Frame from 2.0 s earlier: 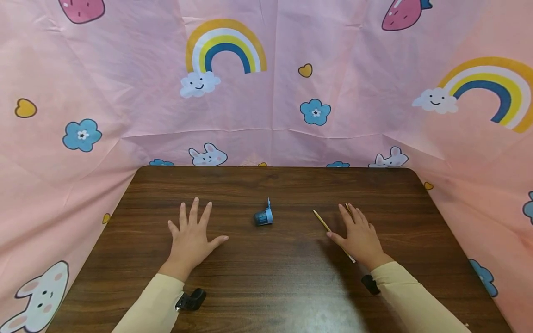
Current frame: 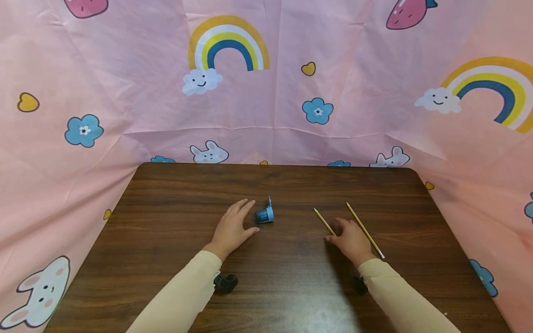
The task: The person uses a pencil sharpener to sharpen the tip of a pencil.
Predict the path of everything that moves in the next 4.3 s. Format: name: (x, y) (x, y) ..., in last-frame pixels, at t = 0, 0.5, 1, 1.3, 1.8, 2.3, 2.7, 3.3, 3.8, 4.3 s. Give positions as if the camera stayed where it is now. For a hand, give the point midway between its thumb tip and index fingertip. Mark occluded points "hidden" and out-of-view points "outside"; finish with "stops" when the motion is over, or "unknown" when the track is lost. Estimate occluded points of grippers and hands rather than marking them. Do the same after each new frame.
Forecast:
yellow striped pencil: (333, 232) (333, 232) (333, 232) (334, 233) (333, 232) (335, 229) (336, 227) (334, 221) (331, 218) (331, 215)
left hand: (248, 215) (254, 214) (258, 215) (260, 216) (262, 216) stops
right hand: (324, 229) (322, 232) (326, 235) (327, 235) (327, 234) (328, 232) (328, 231) (326, 225) (324, 221) (326, 218)

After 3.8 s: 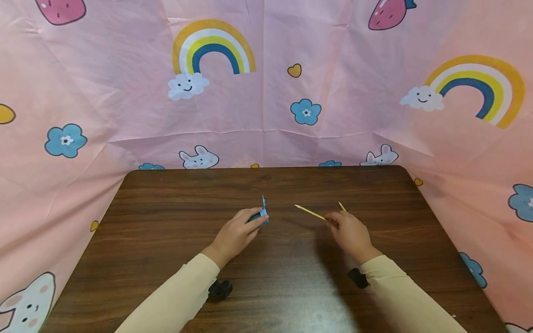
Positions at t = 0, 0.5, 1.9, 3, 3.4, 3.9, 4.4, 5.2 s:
blue pencil sharpener with flip lid: (262, 215) (262, 214) (264, 220) (264, 223) (264, 222) (263, 224) (262, 222) (265, 233)
yellow striped pencil: (323, 218) (322, 215) (307, 221) (295, 223) (294, 223) (293, 225) (294, 222) (296, 237)
left hand: (256, 223) (256, 223) (256, 229) (257, 232) (257, 232) (255, 233) (255, 232) (259, 243)
right hand: (317, 222) (318, 219) (304, 221) (292, 224) (291, 224) (290, 226) (293, 221) (294, 241)

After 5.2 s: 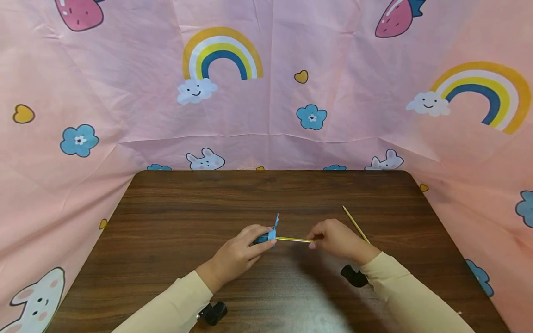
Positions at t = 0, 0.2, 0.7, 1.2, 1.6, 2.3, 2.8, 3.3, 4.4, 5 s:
blue pencil sharpener with flip lid: (270, 236) (270, 236) (262, 226) (262, 227) (264, 231) (263, 228) (260, 225) (261, 231) stops
yellow striped pencil: (301, 240) (301, 240) (294, 227) (294, 228) (296, 235) (294, 231) (292, 226) (293, 232) (292, 227) (292, 233)
left hand: (264, 245) (263, 244) (255, 235) (255, 235) (257, 241) (255, 238) (253, 235) (253, 240) stops
right hand: (299, 244) (298, 243) (294, 225) (297, 225) (297, 240) (291, 230) (293, 223) (294, 235) (291, 225) (292, 233)

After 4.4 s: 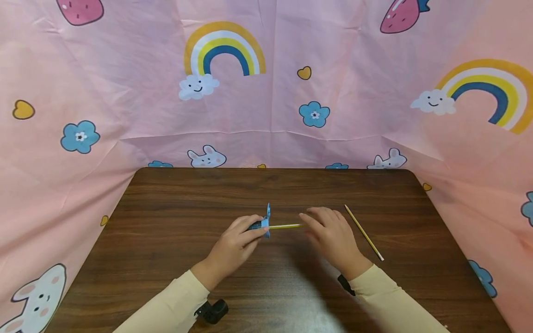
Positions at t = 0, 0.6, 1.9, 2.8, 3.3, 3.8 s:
right hand: (293, 224) (294, 232) (289, 222) (293, 241) (290, 232) (291, 224)

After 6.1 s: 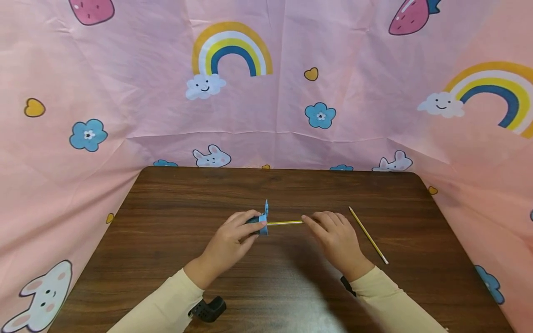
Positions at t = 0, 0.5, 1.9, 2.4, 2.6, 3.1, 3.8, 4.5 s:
blue pencil sharpener with flip lid: (261, 221) (263, 226) (261, 224) (262, 232) (262, 231) (263, 231) (263, 224) (265, 231)
yellow striped pencil: (293, 222) (294, 231) (293, 226) (294, 232) (294, 236) (295, 235) (294, 225) (296, 236)
left hand: (254, 230) (255, 236) (255, 232) (256, 236) (255, 240) (254, 241) (255, 233) (257, 240)
right hand: (298, 221) (297, 232) (293, 224) (295, 227) (293, 240) (291, 238) (293, 225) (294, 239)

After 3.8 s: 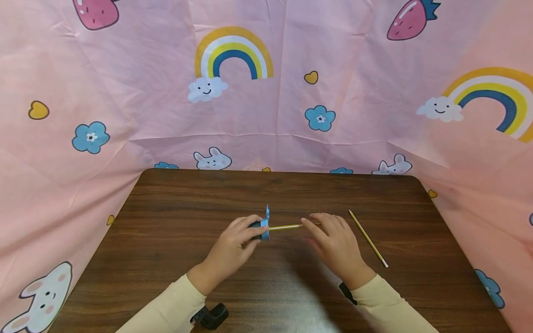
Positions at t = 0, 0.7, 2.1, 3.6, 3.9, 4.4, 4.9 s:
yellow striped pencil: (294, 227) (296, 238) (295, 229) (293, 225) (293, 225) (296, 229) (296, 230)
right hand: (294, 226) (294, 241) (297, 227) (290, 226) (295, 222) (298, 224) (294, 231)

